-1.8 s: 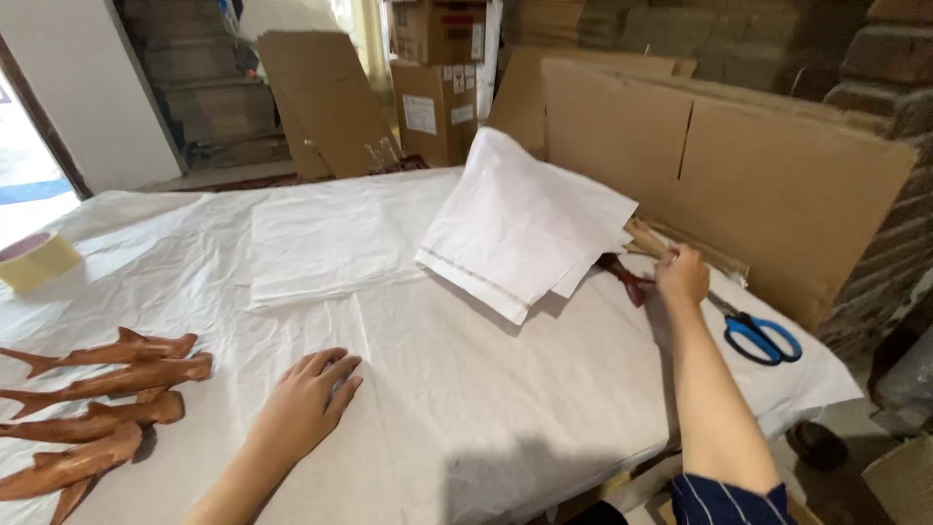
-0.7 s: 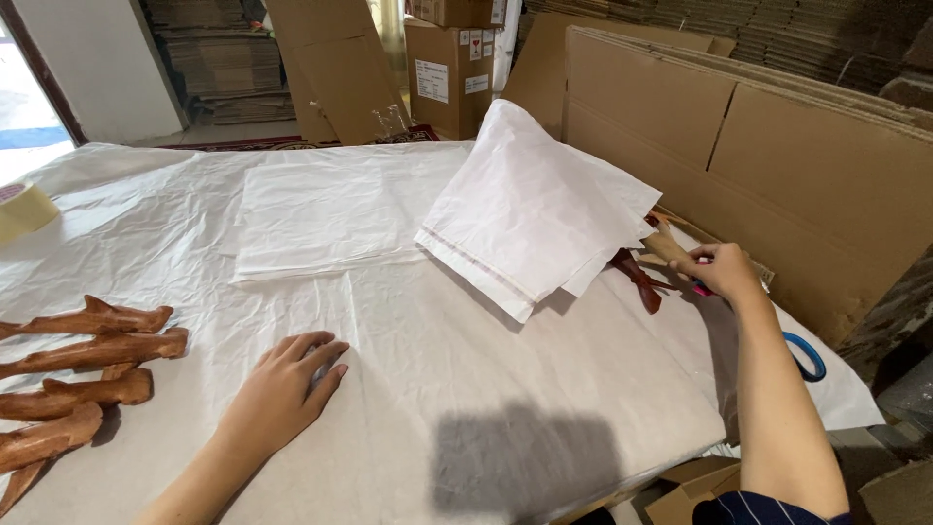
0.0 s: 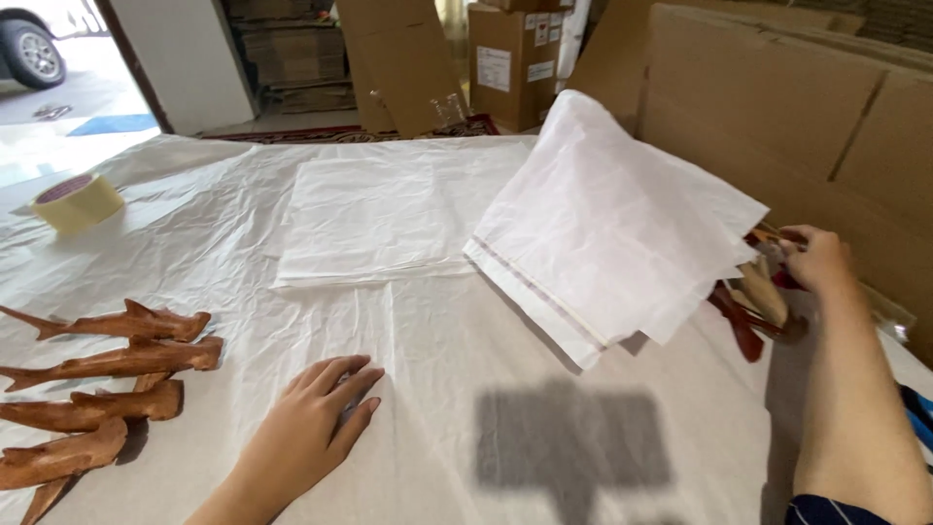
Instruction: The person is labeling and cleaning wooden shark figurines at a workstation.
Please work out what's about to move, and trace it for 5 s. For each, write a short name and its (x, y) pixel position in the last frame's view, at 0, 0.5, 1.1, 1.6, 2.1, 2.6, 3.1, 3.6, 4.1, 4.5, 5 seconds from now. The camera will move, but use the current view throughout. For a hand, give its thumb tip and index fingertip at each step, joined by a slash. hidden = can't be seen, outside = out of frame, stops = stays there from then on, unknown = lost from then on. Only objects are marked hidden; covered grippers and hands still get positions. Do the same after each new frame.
brown wooden hammerhead shark with barcode label: hidden hidden (761, 136) (396, 258) (295, 338) (333, 372) (333, 382) (326, 389) (336, 372) stops
pink multicolored cloth: (783, 277) hidden hidden (480, 327) (368, 451) (381, 427) (387, 432) (388, 443) (419, 365) (347, 391) (355, 382)
left hand: (373, 401)/(381, 373) (376, 407)/(383, 379) (369, 410)/(375, 384) (368, 403)/(368, 353) (304, 364)/(304, 325) (324, 403)/(321, 360) (338, 407)/(330, 368) (337, 411)/(329, 369) (343, 396)/(326, 359) (338, 393)/(332, 357) (328, 386)/(331, 360)
right hand: (781, 241)/(781, 231) (759, 259)/(751, 237) (805, 169)/(808, 158) (460, 275)/(449, 267) (335, 406)/(336, 373) (350, 402)/(391, 305) (363, 379)/(373, 350) (362, 387)/(353, 357) (439, 320)/(457, 309) (370, 381)/(354, 359) (384, 358)/(358, 342)

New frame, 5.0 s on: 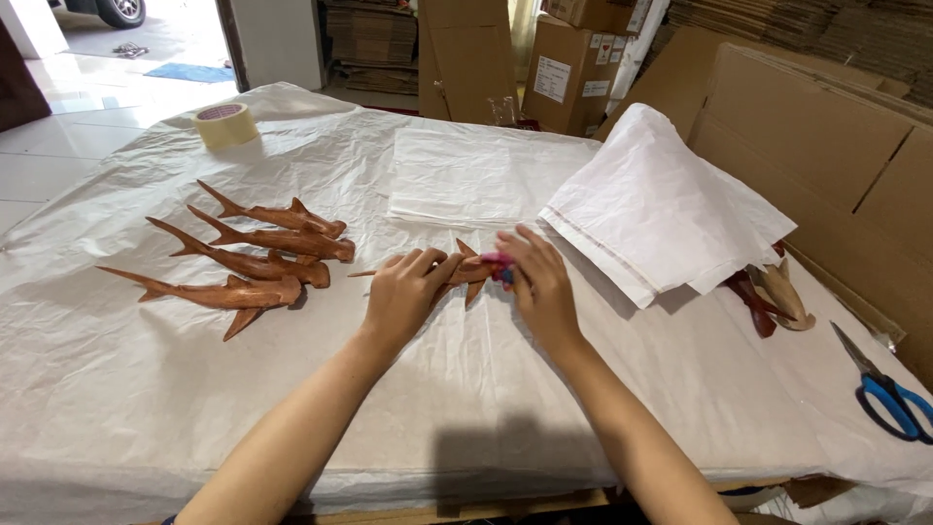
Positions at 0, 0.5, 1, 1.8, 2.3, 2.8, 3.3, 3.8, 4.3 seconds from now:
brown wooden hammerhead shark with barcode label: (461, 271) (457, 276) (460, 271) (482, 267) (471, 246) (451, 254) (448, 243) (464, 255) (481, 285)
pink multicolored cloth: (500, 267) (493, 286) (513, 286) (534, 280) (519, 293) (497, 306) (499, 275) (494, 278) (517, 274)
left hand: (454, 281)/(459, 262) (454, 276)/(462, 266) (453, 271)/(459, 259) (479, 286)/(482, 261) (482, 294)/(475, 271) (472, 282)/(460, 244) (461, 264)/(448, 228) (464, 262)/(460, 235) (464, 270)/(488, 269)
right hand: (509, 263)/(495, 245) (496, 274)/(486, 263) (508, 268)/(500, 255) (526, 257)/(529, 265) (502, 268)/(508, 276) (486, 305)/(485, 295) (505, 278)/(503, 265) (496, 275)/(496, 266) (512, 269)/(517, 265)

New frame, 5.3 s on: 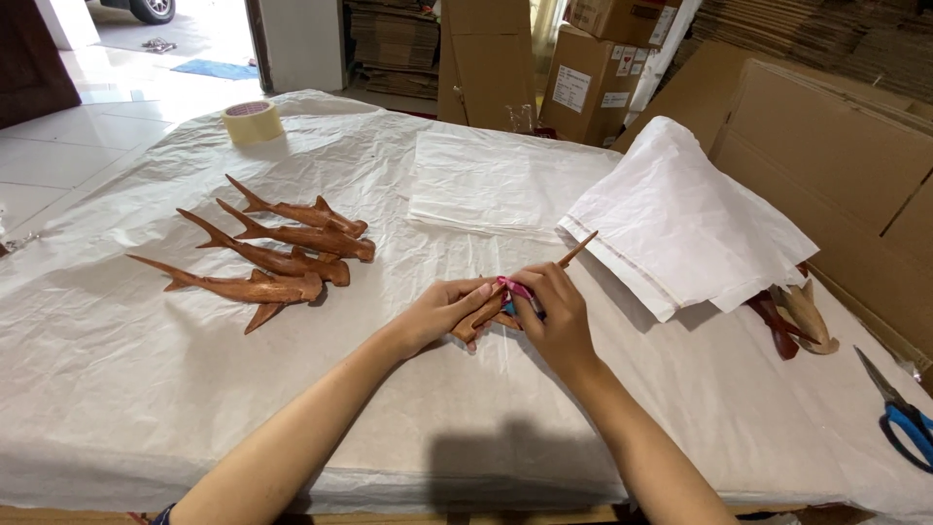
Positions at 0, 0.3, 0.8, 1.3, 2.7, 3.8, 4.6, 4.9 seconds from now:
brown wooden hammerhead shark with barcode label: (493, 305) (500, 289) (490, 296) (491, 282) (491, 282) (479, 301) (491, 305) (496, 305)
pink multicolored cloth: (515, 293) (557, 266) (506, 291) (585, 269) (595, 269) (492, 315) (516, 299) (524, 294)
left hand: (494, 287)/(507, 282) (487, 291)/(500, 285) (483, 289)/(497, 296) (476, 280)/(488, 288) (486, 305)/(466, 241) (479, 325)/(487, 290) (484, 328)/(492, 291) (484, 330)/(494, 291)
right hand: (508, 287)/(508, 281) (558, 263)/(559, 254) (506, 294)/(514, 286) (602, 260)/(599, 263) (602, 250)/(607, 245) (492, 313)/(493, 294) (513, 306)/(513, 279) (522, 304)/(522, 276)

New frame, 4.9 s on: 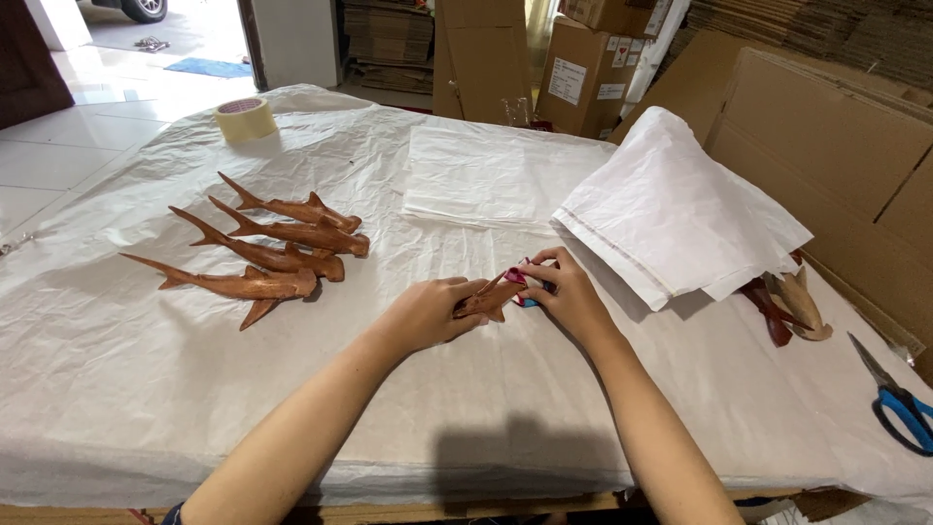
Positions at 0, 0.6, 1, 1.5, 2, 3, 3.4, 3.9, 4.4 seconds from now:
brown wooden hammerhead shark with barcode label: (493, 296) (490, 299) (491, 296) (490, 293) (488, 297) (487, 295) (487, 289) (490, 280) (489, 274)
pink multicolored cloth: (520, 284) (527, 290) (546, 285) (550, 283) (523, 288) (515, 291) (553, 271) (546, 283) (553, 270)
left hand: (481, 321)/(490, 282) (481, 324)/(489, 287) (480, 324)/(484, 286) (482, 319)/(480, 283) (483, 317)/(485, 283) (484, 313)/(483, 283) (483, 304)/(487, 273) (483, 293)/(489, 260) (485, 279)/(479, 252)
right hand: (519, 295)/(518, 267) (525, 297)/(524, 271) (547, 291)/(548, 276) (552, 284)/(557, 274) (526, 285)/(517, 273) (520, 286)/(512, 277) (574, 253)/(562, 253) (546, 277)/(549, 273) (564, 248)/(569, 269)

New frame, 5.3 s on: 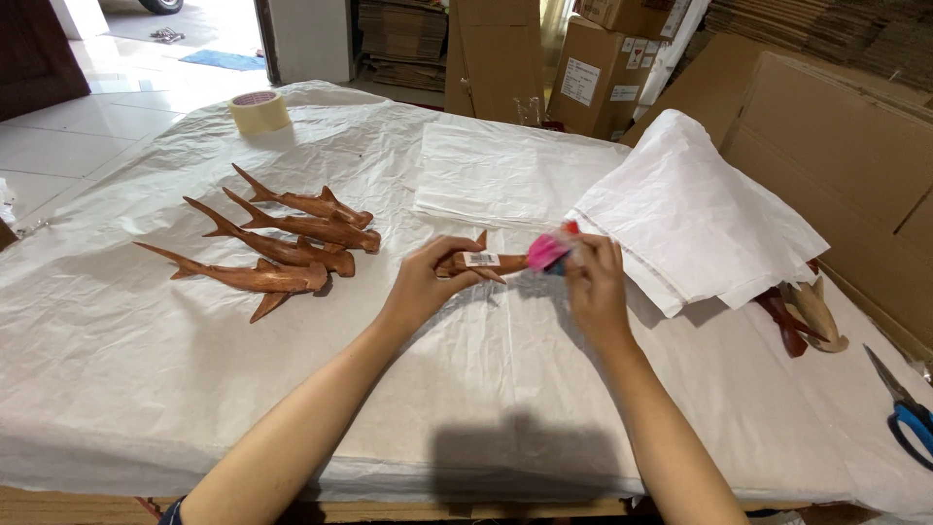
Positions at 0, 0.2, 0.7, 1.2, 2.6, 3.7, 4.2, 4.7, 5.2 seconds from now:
brown wooden hammerhead shark with barcode label: (488, 262) (490, 267) (491, 265) (496, 273) (469, 255) (472, 287) (469, 284) (466, 282) (471, 288)
pink multicolored cloth: (551, 251) (527, 275) (539, 254) (536, 267) (525, 272) (497, 277) (488, 290) (492, 287) (486, 296)
left hand: (485, 276)/(480, 248) (492, 281)/(488, 253) (492, 281)/(487, 254) (495, 287)/(493, 263) (507, 278)/(493, 263) (484, 284)/(479, 276) (479, 279)/(471, 278) stops
right hand: (570, 255)/(561, 258) (543, 283)/(532, 263) (549, 265)/(548, 232) (535, 280)/(533, 260) (521, 277)/(523, 267) (501, 294)/(491, 285) (488, 312)/(479, 305) (487, 310)/(478, 299) (488, 301)/(487, 291)

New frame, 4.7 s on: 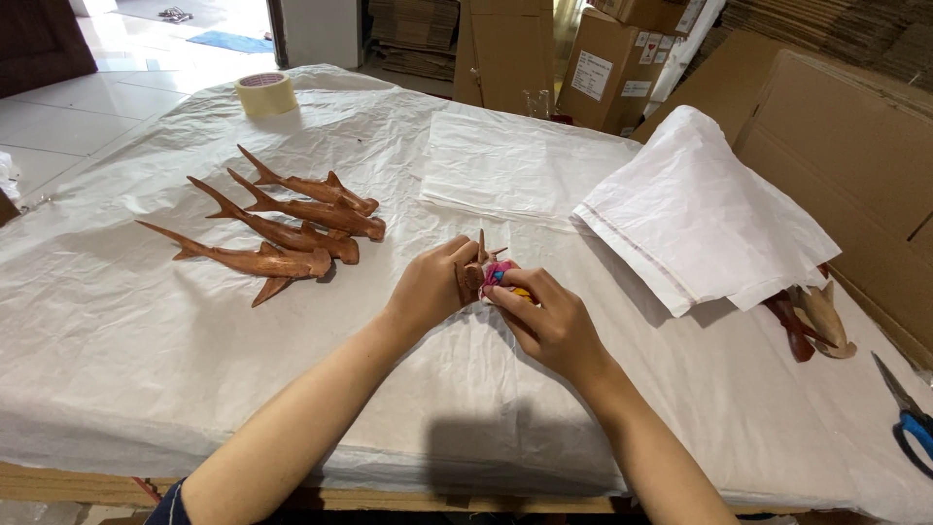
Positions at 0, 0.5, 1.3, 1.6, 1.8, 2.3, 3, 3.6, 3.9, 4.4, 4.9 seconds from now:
brown wooden hammerhead shark with barcode label: (474, 274) (479, 281) (468, 264) (447, 241) (466, 271) (477, 284) (481, 287) (474, 280) (470, 274) stops
pink multicolored cloth: (501, 280) (494, 290) (508, 264) (535, 248) (494, 266) (497, 289) (509, 289) (494, 285) (488, 289) (499, 284) (485, 316)
left hand: (486, 273)/(472, 270) (491, 277)/(475, 273) (492, 280)/(477, 251) (479, 255)/(455, 233) (483, 256)/(480, 249) (475, 277)/(491, 262) (484, 292)/(494, 264) (480, 284)/(485, 258) (469, 284)/(476, 262) (470, 273)/(477, 255) (471, 276)/(480, 251)
right hand: (495, 303)/(487, 292) (497, 295)/(495, 285) (508, 296)/(494, 289) (534, 271)/(531, 258) (496, 299)/(485, 283) (494, 313)/(480, 299) (490, 319)/(484, 317) (489, 314)/(484, 290) (478, 322)/(473, 306) (488, 307)/(476, 300) (484, 316)/(476, 308)

